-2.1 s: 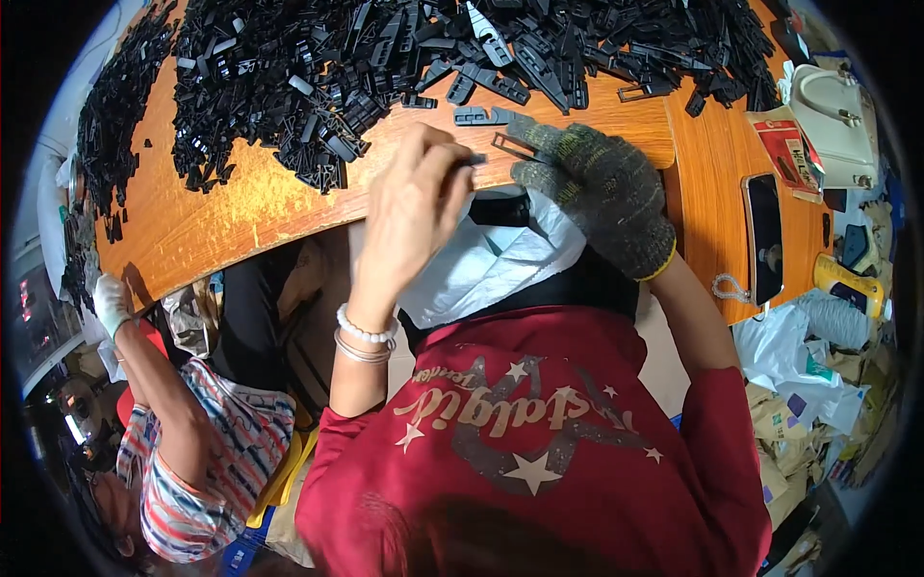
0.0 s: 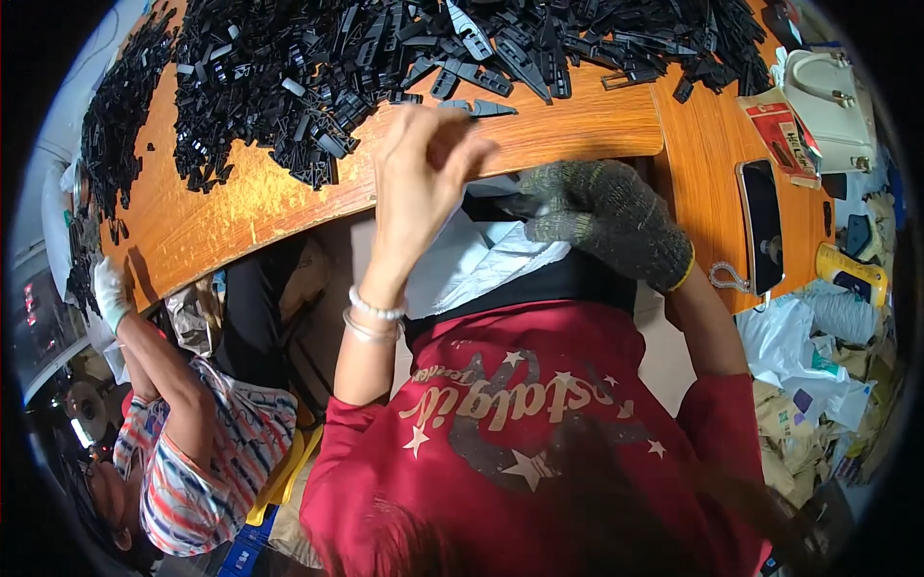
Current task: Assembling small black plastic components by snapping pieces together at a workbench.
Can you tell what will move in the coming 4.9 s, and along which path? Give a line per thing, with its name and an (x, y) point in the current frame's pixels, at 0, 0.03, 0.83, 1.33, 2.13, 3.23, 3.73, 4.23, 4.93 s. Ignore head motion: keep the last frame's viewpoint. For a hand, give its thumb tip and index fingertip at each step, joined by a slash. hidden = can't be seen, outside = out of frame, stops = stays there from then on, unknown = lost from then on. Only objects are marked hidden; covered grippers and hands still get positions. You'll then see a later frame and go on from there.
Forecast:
long black plastic piece with wire loop: (498, 188) (509, 205) hidden hidden hidden hidden hidden hidden hidden
long black plastic piece with wire loop: (481, 108) (481, 108) (492, 121) (520, 137) hidden hidden hidden (520, 142) (534, 190)
small black plastic clip: hidden hidden hidden (477, 147) (473, 155) hidden hidden (486, 148) (504, 194)
left hand: (491, 158)/(472, 143) (479, 140)/(463, 126) (491, 143)/(489, 151) (467, 148)/(460, 137) (482, 164)/(476, 150) (485, 159)/(468, 154) (494, 164)/(484, 153) (481, 158)/(481, 145) (478, 180)/(493, 198)
right hand: (540, 221)/(530, 191) (541, 221)/(531, 195) (502, 164)/(500, 115) (538, 161)/(528, 130) (533, 188)/(497, 160) (492, 177)/(486, 158) (512, 163)/(508, 142) (525, 161)/(530, 136) (531, 218)/(512, 175)

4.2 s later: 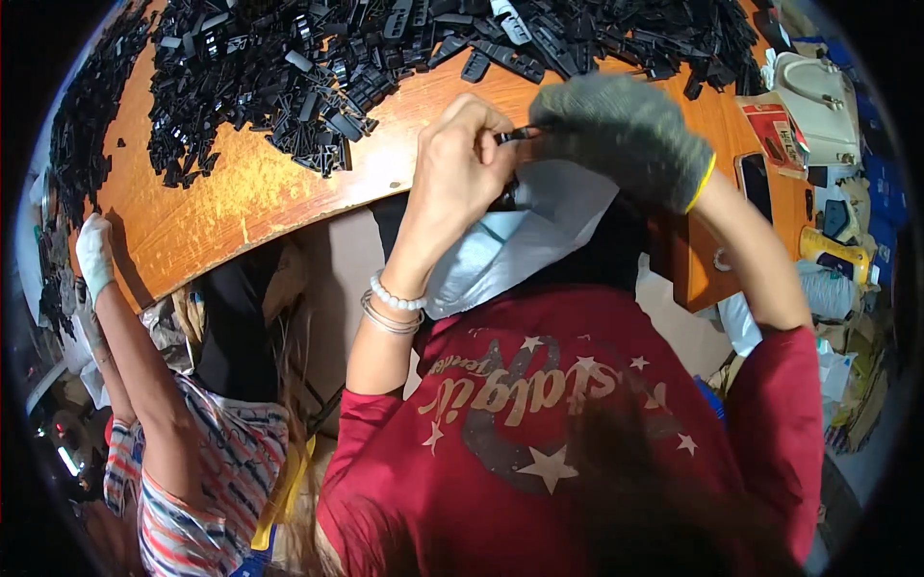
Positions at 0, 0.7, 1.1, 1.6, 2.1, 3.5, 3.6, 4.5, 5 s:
long black plastic piece with wire loop: (537, 131) (565, 183) (526, 178) hidden hidden hidden hidden hidden hidden
small black plastic clip: (507, 137) (536, 184) (504, 182) hidden hidden hidden hidden hidden hidden
long black plastic piece with wire loop: (508, 59) (508, 59) (508, 59) (520, 90) (508, 191) (563, 139) (554, 130) hidden hidden
left hand: (501, 147)/(503, 134) (513, 169)/(523, 188) (506, 136)/(487, 136) (493, 109)/(487, 87) (502, 211)/(487, 201) (472, 132)/(470, 114) (475, 133)/(474, 117) (478, 155)/(476, 140) (525, 133)/(508, 118)
right hand: (546, 151)/(552, 126) (561, 209)/(542, 166) (549, 232)/(535, 183) (550, 240)/(539, 182) (580, 200)/(570, 173) (550, 156)/(547, 120) (549, 147)/(543, 113) (525, 134)/(509, 100) (451, 138)/(433, 111)

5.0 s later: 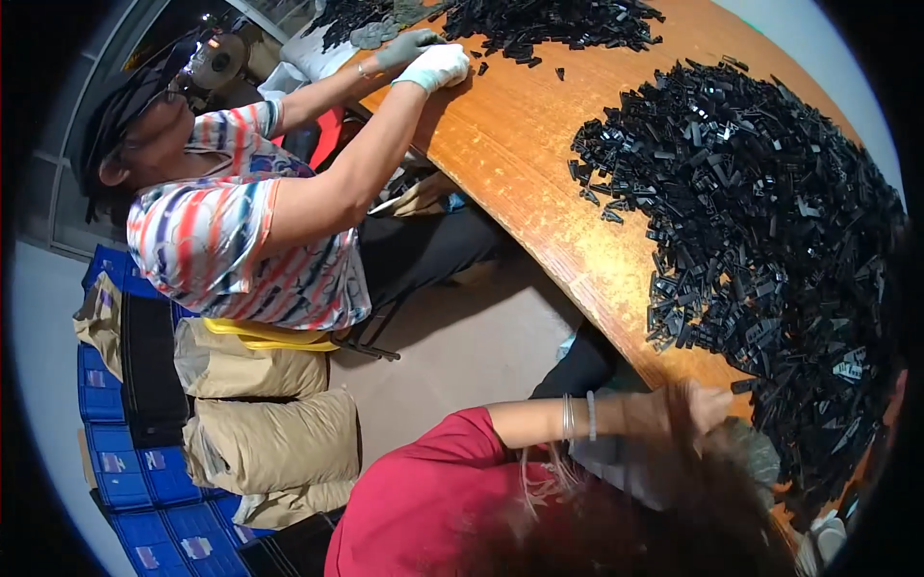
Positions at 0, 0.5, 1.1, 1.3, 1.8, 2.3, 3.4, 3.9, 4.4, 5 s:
long black plastic piece with wire loop: (741, 381) (741, 381) (741, 381) (735, 382) (737, 434) (726, 455) hidden (709, 458) (698, 477) hidden
small black plastic clip: hidden hidden hidden hidden hidden (719, 428) (717, 427) (705, 429) (690, 459) hidden
left hand: (705, 432)/(711, 417) (692, 431)/(699, 434) (724, 400)/(721, 383) (719, 392)/(714, 375) (700, 420)/(703, 417) (715, 431)/(722, 420) (712, 428)/(714, 420) (695, 428)/(702, 422) (691, 445)/(695, 446) (721, 380)/(727, 368)
right hand: (692, 395)/(702, 371) (696, 482)/(708, 458) (663, 489)/(678, 465) (660, 494)/(671, 469) (715, 459)/(716, 439) (714, 472)/(730, 453) (710, 445)/(724, 434) (696, 483)/(719, 461) (692, 491)/(709, 466) (683, 492)/(694, 472)

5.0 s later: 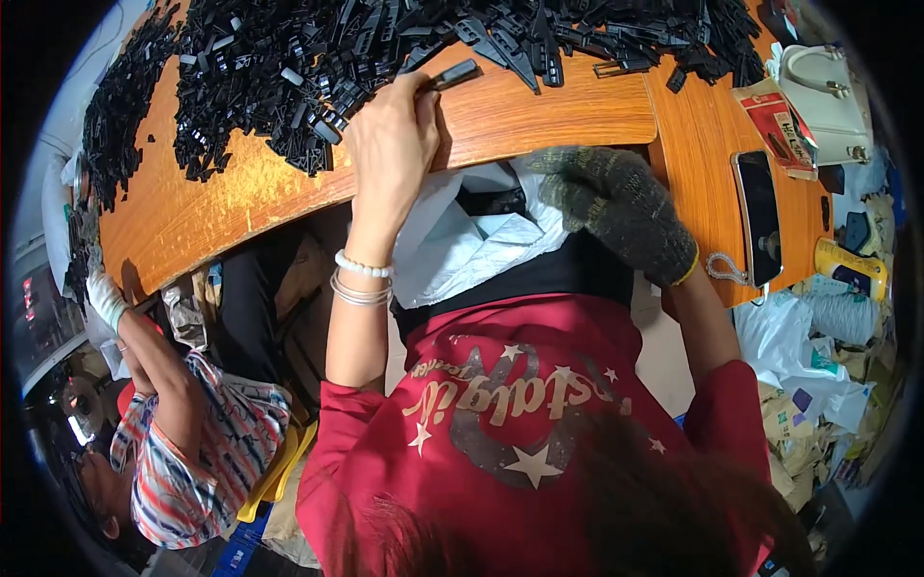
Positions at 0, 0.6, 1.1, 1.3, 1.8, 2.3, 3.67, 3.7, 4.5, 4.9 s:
long black plastic piece with wire loop: (448, 76) (511, 131) (508, 130) (506, 130) (513, 126) (512, 132) (528, 168) (529, 169) hidden hidden
small black plastic clip: hidden hidden (426, 118) (423, 119) (479, 136) (490, 139) (497, 171) (498, 171) hidden hidden
long black plastic piece with wire loop: hidden (434, 59) (434, 59) (434, 59) (434, 59) (434, 59) (434, 59) (434, 59) (434, 59) (449, 75)
left hand: (433, 94)/(424, 83) (402, 83)/(362, 66) (437, 136)/(402, 97) (415, 130)/(406, 109) (471, 147)/(467, 132) (478, 153)/(471, 136) (476, 168)/(489, 152) (477, 169)/(489, 154) (448, 80)/(425, 78) (433, 98)/(425, 97)
right hand: (554, 195)/(540, 169) (537, 156)/(514, 142) (533, 157)/(520, 146) (530, 154)/(514, 141) (525, 148)/(514, 112) (551, 148)/(523, 122) (545, 189)/(521, 147) (547, 189)/(522, 147) (535, 226)/(524, 184) (539, 173)/(521, 144)

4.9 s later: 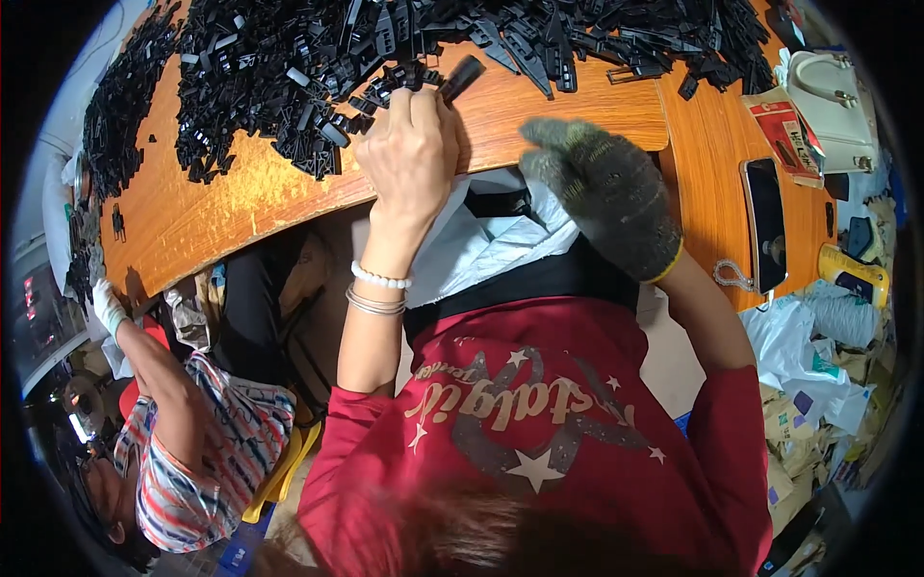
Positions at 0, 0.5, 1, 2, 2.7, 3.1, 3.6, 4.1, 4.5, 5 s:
long black plastic piece with wire loop: (459, 79) (501, 129) (523, 131) (501, 125) (548, 164) (557, 192) hidden hidden hidden hidden
small black plastic clip: hidden (398, 120) (486, 133) (478, 130) (516, 162) (527, 190) hidden hidden hidden hidden
long black plastic piece with wire loop: hidden hidden (529, 70) (529, 70) (529, 70) (529, 70) (539, 79) (501, 84) (521, 149) (537, 137)
left hand: (441, 102)/(433, 100) (388, 132)/(388, 100) (479, 142)/(464, 129) (481, 139)/(472, 129) (499, 156)/(493, 181) (487, 79)/(494, 53) (530, 85)/(545, 55) (490, 100)/(476, 86) (480, 133)/(475, 132) (458, 128)/(448, 121)
right hand: (548, 178)/(530, 150) (529, 149)/(512, 121) (543, 159)/(525, 128) (509, 152)/(505, 122) (539, 186)/(526, 130) (562, 228)/(547, 173) (552, 232)/(544, 190) (556, 175)/(539, 144) (538, 164)/(514, 126) (538, 158)/(534, 122)

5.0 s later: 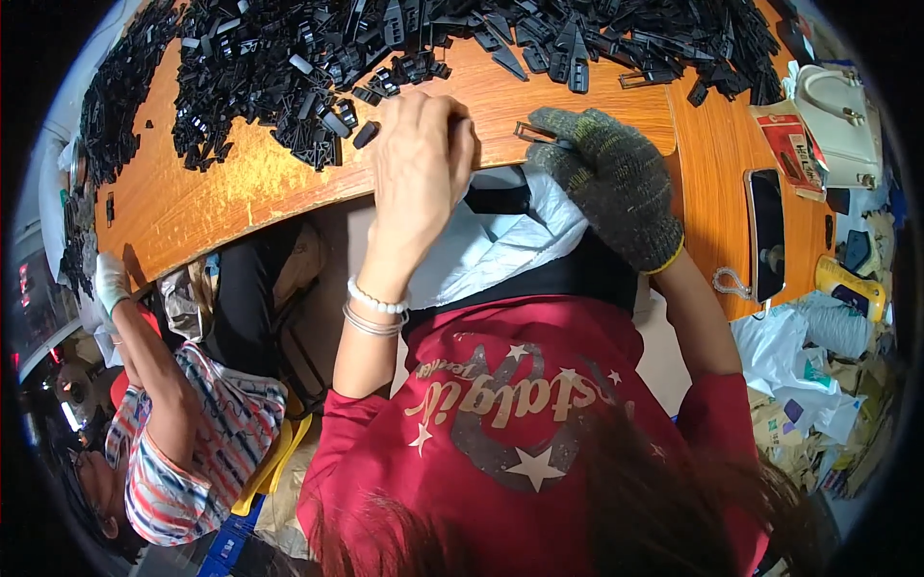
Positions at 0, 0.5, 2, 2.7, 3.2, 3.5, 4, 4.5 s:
long black plastic piece with wire loop: (544, 136) (564, 129) (546, 140) (536, 186) hidden hidden hidden hidden
small black plastic clip: hidden (484, 122) (491, 140) (501, 181) hidden hidden hidden hidden
long black plastic piece with wire loop: (502, 56) (502, 56) (502, 56) (502, 56) (504, 81) (514, 116) (534, 121) (530, 124)
small black plastic clip: hidden hidden hidden hidden hidden hidden (467, 103) (494, 123)
left hand: (464, 123)/(454, 115) (484, 127)/(473, 121) (484, 145)/(483, 132) (510, 138)/(498, 142) (493, 107)/(502, 79) (492, 121)/(497, 112) (470, 104)/(450, 102) (489, 131)/(486, 118)
right hand: (545, 157)/(543, 121) (556, 150)/(554, 118) (555, 160)/(546, 120) (562, 211)/(545, 172) (566, 170)/(560, 147) (532, 139)/(512, 105) (551, 156)/(531, 133) (546, 148)/(526, 108)

